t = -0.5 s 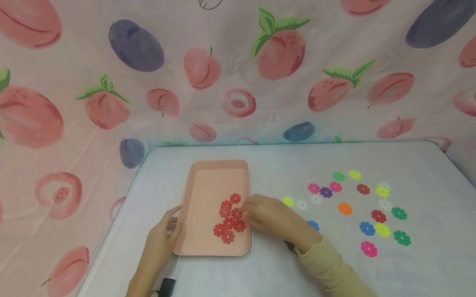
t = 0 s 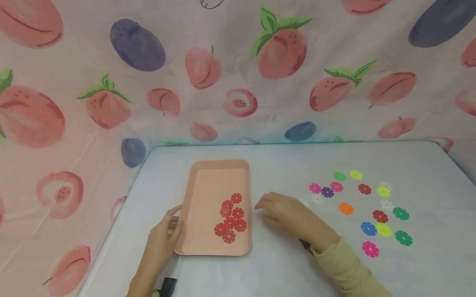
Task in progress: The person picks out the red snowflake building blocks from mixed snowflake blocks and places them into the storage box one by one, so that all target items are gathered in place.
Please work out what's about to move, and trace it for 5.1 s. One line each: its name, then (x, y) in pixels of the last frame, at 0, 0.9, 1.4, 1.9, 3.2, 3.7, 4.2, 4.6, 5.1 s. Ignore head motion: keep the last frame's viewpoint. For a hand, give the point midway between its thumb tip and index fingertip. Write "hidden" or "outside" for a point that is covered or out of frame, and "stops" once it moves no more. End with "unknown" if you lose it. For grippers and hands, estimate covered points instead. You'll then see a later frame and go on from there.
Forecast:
right hand: (260, 215) (286, 212) (299, 210) (310, 210) (337, 208) (347, 212) (358, 215) (366, 217) (371, 218)

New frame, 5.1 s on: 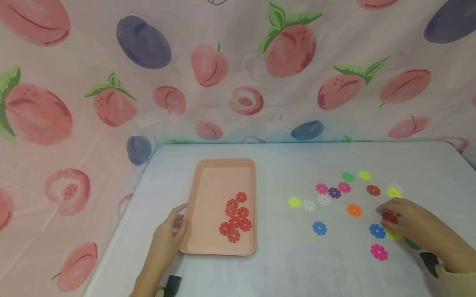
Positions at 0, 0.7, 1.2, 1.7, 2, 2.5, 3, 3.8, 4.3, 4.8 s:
red snowflake block: (390, 217) (390, 217) (390, 216) (390, 215) (389, 214) (381, 211) (370, 212) (350, 211) (336, 211) (321, 210)
right hand: (380, 220) (382, 221) (382, 220) (383, 218) (384, 216) (377, 214) (366, 214) (345, 212) (333, 212) (317, 212)

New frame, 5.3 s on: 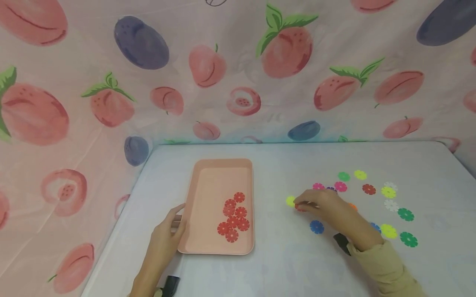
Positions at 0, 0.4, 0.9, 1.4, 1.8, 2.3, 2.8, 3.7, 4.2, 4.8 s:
red snowflake block: (301, 207) (288, 206) (274, 206) (265, 207) (257, 209) (241, 213) (236, 217) (233, 219) stops
right hand: (298, 208) (285, 210) (271, 211) (260, 211) (252, 212) (244, 215) (237, 218) (230, 221) stops

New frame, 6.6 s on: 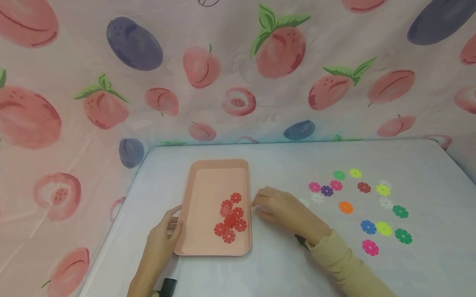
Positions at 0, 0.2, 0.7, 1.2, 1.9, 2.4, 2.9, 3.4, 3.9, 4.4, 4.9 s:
right hand: (256, 211) (262, 211) (274, 209) (286, 208) (302, 205) (315, 202) (324, 200) (333, 197) (341, 196) (347, 194) (352, 192)

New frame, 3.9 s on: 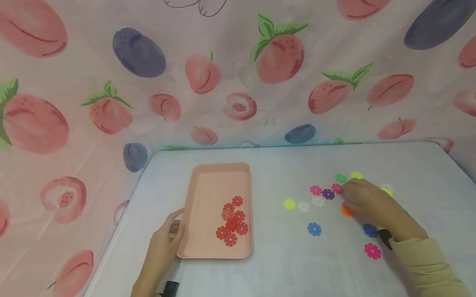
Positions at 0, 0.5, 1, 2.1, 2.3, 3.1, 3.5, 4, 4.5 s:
right hand: (342, 199) (349, 197) (353, 195) (357, 195) stops

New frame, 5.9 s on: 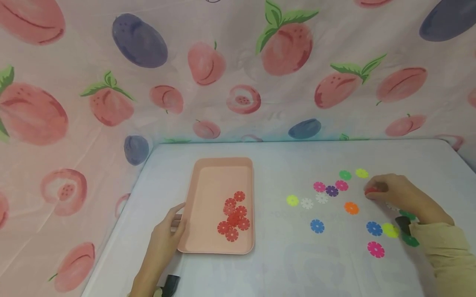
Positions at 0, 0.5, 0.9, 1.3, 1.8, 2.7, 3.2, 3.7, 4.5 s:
red snowflake block: (370, 191) (365, 191) (357, 190) (345, 190) (332, 191) (309, 195) (293, 197) (277, 198) (253, 201)
right hand: (364, 194) (358, 195) (351, 195) (340, 196) (327, 195) (305, 195) (289, 198) (274, 200) (249, 204)

